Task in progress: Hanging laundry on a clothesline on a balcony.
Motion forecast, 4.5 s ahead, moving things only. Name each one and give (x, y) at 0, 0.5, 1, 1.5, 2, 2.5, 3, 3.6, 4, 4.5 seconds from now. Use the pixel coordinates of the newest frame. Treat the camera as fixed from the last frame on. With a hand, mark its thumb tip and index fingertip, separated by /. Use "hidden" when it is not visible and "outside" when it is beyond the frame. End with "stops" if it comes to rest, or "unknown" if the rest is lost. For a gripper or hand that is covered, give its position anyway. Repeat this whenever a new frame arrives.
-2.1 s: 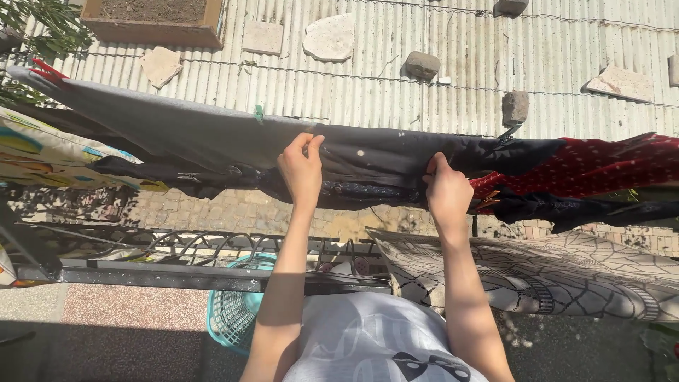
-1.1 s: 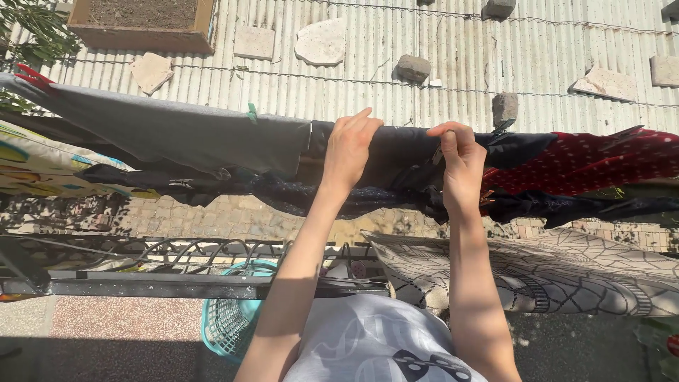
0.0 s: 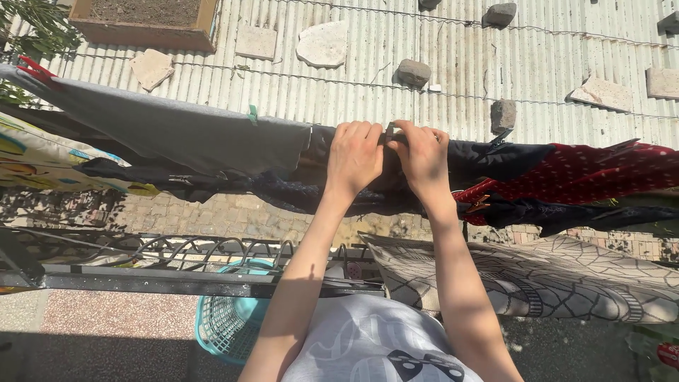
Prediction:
dark charcoal garment: (395, 164) (432, 163) (389, 175) (412, 153) (430, 166) (433, 163) (421, 167) (418, 168) (435, 165) (435, 165)
dark green clothespin: (498, 141) (498, 141) (498, 141) (498, 141) (498, 141) (516, 131) (506, 142) (489, 143) (512, 142) (512, 142)
left hand: (379, 147)/(378, 138) (430, 177)/(428, 161) (426, 169)/(407, 162) (436, 149)/(425, 150) (432, 142)/(425, 155) (477, 148)/(483, 140) (467, 151)/(476, 144) (472, 153)/(474, 142) (467, 203)/(471, 188) (460, 211)/(458, 211)
right hand: (391, 143)/(395, 124) (487, 158)/(500, 134) (448, 179)/(463, 149) (514, 161)/(530, 151) (519, 159)/(527, 157) (497, 137)/(507, 117) (513, 128)/(511, 126) (484, 136)/(488, 130) (488, 190)/(500, 165) (489, 195)/(481, 192)

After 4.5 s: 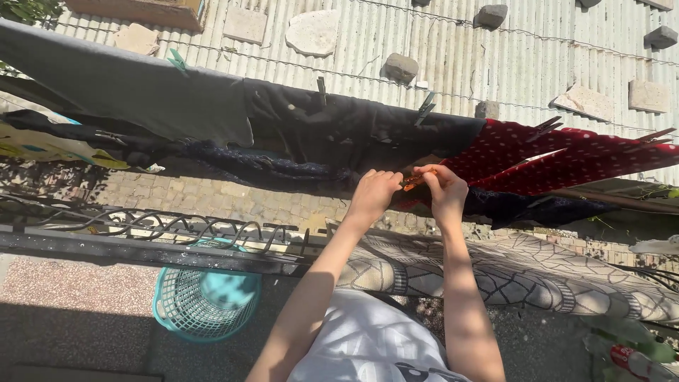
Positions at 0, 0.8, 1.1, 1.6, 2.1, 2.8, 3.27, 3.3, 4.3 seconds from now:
left hand: (397, 187)/(395, 188) (388, 193)/(389, 196) (378, 194)/(379, 192) (379, 197)/(371, 194) (356, 202)/(344, 165) (344, 182)/(334, 153) (343, 176)/(330, 145) (343, 176)/(330, 144) (310, 131)/(294, 105)
right hand: (424, 173)/(418, 170) (397, 187)/(399, 181) (400, 198)/(402, 184) (412, 199)/(411, 188) (365, 199)/(371, 174) (344, 178)/(353, 153) (347, 175)/(354, 153) (348, 175)/(354, 153) (351, 176)/(354, 167)

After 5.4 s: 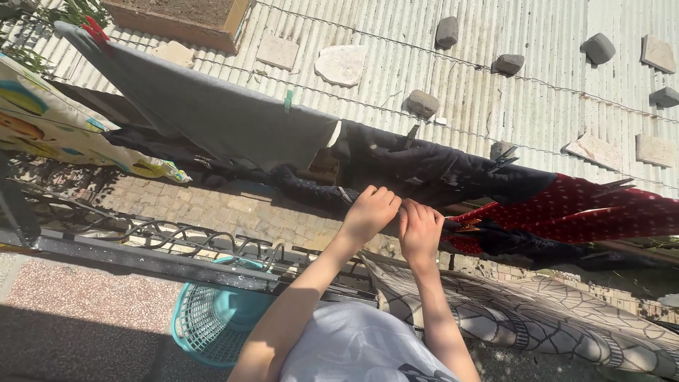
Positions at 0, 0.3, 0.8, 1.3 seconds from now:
left hand: (388, 208)/(389, 205) (383, 209)/(383, 210) (397, 146)/(392, 128) (391, 150)/(391, 143)
right hand: (402, 209)/(404, 202) (398, 210)/(399, 201) (416, 146)/(418, 129) (399, 142)/(400, 126)

